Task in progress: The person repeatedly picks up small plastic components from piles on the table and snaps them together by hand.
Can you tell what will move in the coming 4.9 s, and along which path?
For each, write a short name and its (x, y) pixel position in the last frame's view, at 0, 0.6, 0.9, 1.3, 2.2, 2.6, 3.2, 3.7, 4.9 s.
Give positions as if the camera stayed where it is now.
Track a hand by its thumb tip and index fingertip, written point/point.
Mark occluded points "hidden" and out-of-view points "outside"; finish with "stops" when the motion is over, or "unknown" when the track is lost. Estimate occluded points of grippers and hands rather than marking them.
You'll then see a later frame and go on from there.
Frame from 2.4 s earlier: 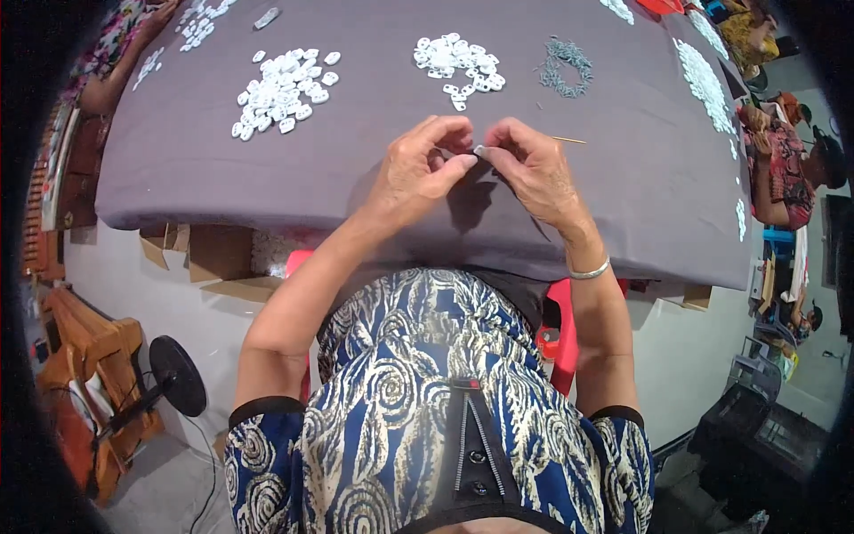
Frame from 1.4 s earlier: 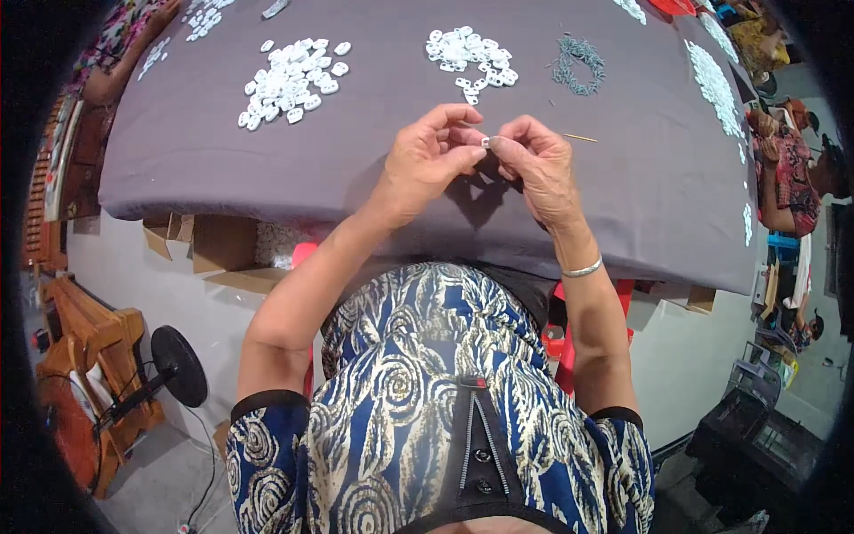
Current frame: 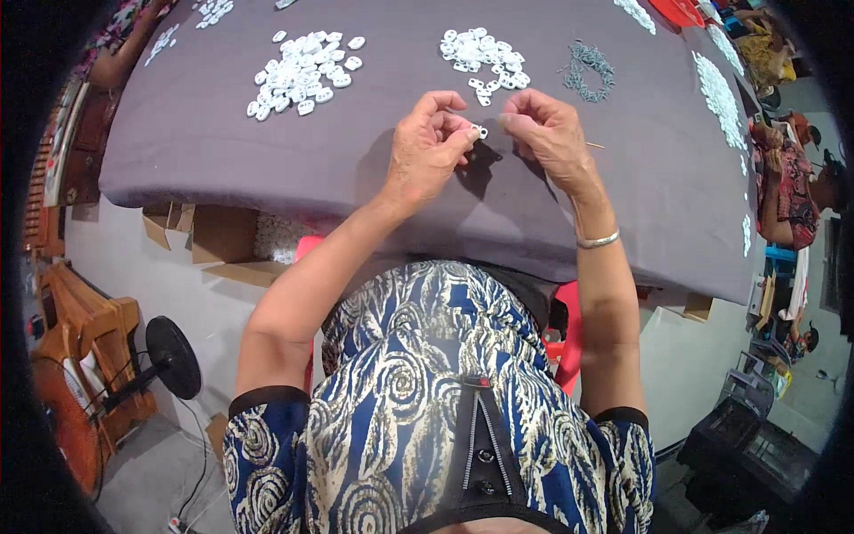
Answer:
white two-hole plastic insert: (479, 132) (482, 136) (483, 136) (483, 137) (484, 142) (478, 136) (459, 117) stops
thin metal spring pin: (495, 120) (482, 121) (478, 120) (481, 122) (477, 128) (470, 119) (461, 109) (466, 112) (467, 111)
left hand: (474, 130)/(464, 108) (477, 136)/(468, 110) (478, 137)/(471, 110) (478, 139)/(471, 112) (478, 137)/(472, 117) (473, 135)/(464, 116) (455, 117)/(444, 98) (457, 121)/(449, 101) (458, 121)/(450, 102)
right hand: (505, 120)/(508, 125) (489, 118)/(485, 123) (488, 116)/(485, 128) (488, 118)/(487, 129) (483, 126)/(490, 127) (502, 104)/(495, 111) (496, 108)/(501, 107) (513, 107)/(513, 114) (510, 100)/(505, 96)

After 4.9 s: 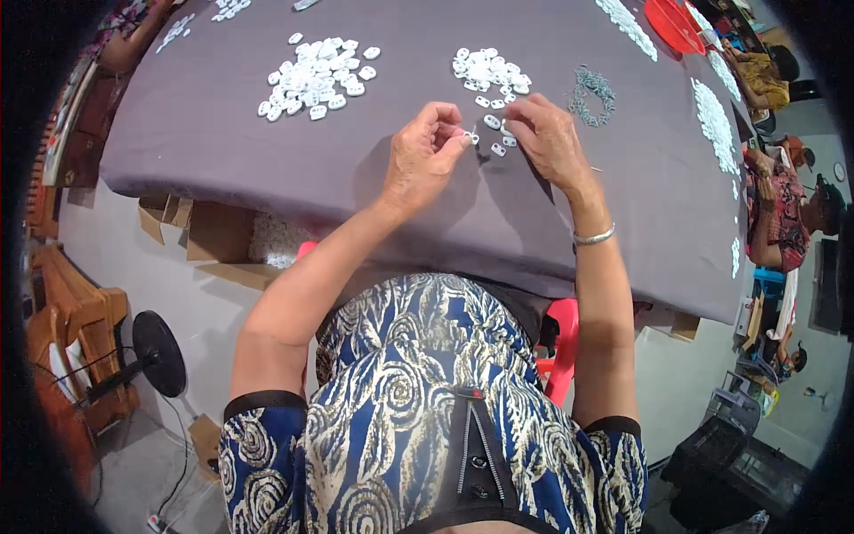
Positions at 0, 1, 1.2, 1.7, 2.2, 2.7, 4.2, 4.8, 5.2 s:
white two-hole plastic insert: (471, 138) (471, 139) (471, 139) (471, 139) (474, 140) (477, 146) hidden (480, 152) (480, 156)
white oval plastic cover: (506, 127) (504, 128) (504, 128) (532, 119) (538, 133) (485, 123) (476, 136) (483, 139) (481, 149)
right hand: (515, 121)/(511, 116) (510, 132)/(516, 124) (513, 130)/(511, 118) (535, 122)/(537, 114) (545, 131)/(547, 126) (492, 120)/(490, 119) (484, 139)/(485, 136) (478, 159)/(484, 131) (477, 164)/(484, 149)

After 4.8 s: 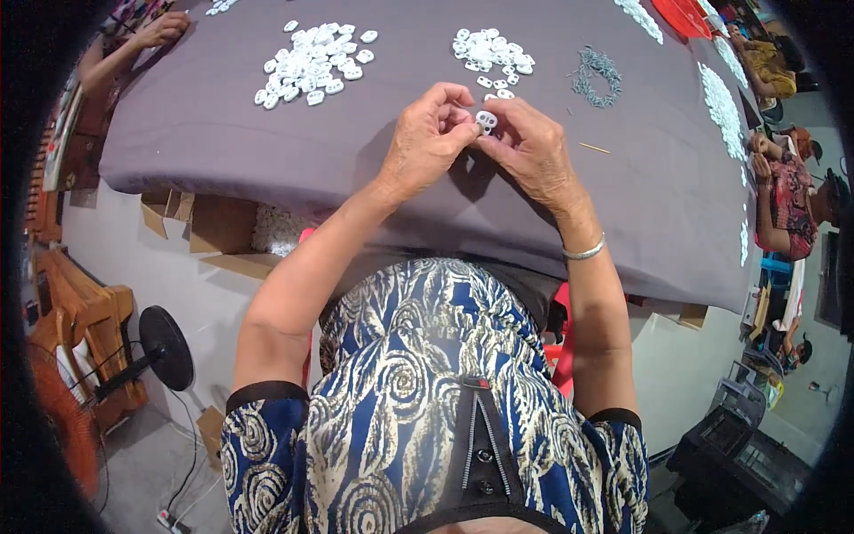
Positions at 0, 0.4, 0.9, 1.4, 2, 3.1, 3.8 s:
white oval plastic cover: (486, 119) (484, 130) (487, 137) (483, 137) (439, 125) (436, 99) hidden
left hand: (476, 125)/(472, 107) (476, 132)/(475, 121) (481, 132)/(480, 122) (478, 129)/(480, 118) (425, 88)/(469, 107) (430, 88)/(431, 88) (449, 102)/(449, 95)
right hand: (482, 139)/(487, 111) (481, 145)/(487, 129) (476, 153)/(487, 132) (466, 144)/(488, 137) (431, 135)/(442, 130) (448, 118)/(473, 121) (516, 124)/(521, 117)

